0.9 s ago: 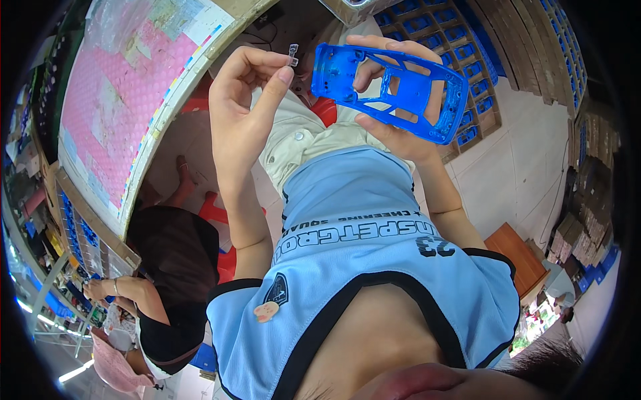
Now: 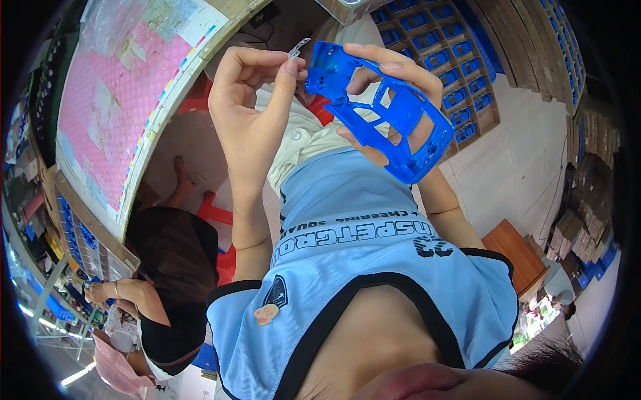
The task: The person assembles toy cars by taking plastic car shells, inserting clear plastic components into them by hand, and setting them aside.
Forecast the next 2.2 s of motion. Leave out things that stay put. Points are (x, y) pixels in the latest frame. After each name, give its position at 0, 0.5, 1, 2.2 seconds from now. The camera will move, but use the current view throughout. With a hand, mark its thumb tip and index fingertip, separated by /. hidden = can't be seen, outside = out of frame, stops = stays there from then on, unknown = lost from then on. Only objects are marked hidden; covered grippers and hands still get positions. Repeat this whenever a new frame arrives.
small clear plastic part: (298, 48) (307, 52) (323, 56) (319, 59)
left hand: (294, 62)/(284, 59) (302, 69)/(295, 55) (307, 75)/(304, 62) (311, 69)/(307, 58)
right hand: (332, 133)/(380, 68) (331, 137)/(387, 81) (333, 139)/(385, 81) (329, 142)/(374, 87)

